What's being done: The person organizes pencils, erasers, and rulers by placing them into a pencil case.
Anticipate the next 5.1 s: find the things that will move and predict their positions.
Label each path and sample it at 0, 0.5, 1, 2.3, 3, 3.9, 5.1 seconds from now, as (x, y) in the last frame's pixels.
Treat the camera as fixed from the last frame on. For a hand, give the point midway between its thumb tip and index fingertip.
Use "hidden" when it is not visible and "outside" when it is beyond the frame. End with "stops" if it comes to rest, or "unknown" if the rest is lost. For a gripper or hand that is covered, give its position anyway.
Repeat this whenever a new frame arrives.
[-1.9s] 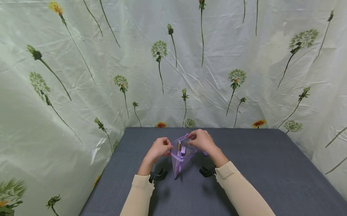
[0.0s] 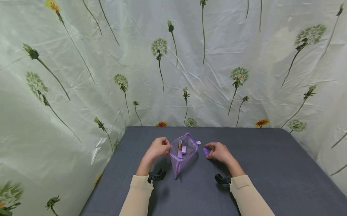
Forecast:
dark purple eraser: (206, 152) (206, 152) (206, 152) (206, 152) (207, 147) (199, 143) (184, 147)
right hand: (206, 152) (205, 153) (205, 154) (205, 153) (205, 149) (197, 145) (183, 150)

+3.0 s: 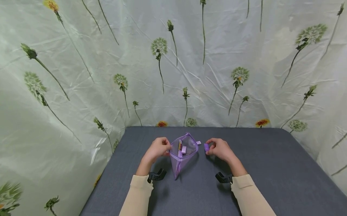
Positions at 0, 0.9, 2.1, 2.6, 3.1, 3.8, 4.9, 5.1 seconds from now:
dark purple eraser: (207, 147) (199, 143) (184, 147) (182, 148) (181, 149) hidden hidden hidden
right hand: (205, 149) (197, 146) (182, 150) (179, 151) (178, 153) (182, 148) (196, 136) (197, 135)

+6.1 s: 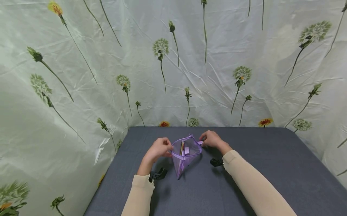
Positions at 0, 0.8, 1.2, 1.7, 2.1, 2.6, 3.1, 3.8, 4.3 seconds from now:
pale lilac eraser: (200, 143) (201, 144) (201, 142) (202, 140) (203, 139) (198, 141) (191, 145) (186, 149) (183, 153)
right hand: (200, 144) (201, 145) (202, 143) (203, 141) (204, 141) (198, 143) (192, 146) (187, 150) (186, 150)

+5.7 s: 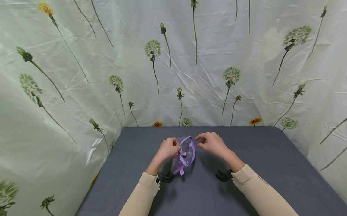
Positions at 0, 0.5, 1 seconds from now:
left hand: (177, 149) (185, 152) (194, 156)
right hand: (195, 144) (201, 148) (208, 153)

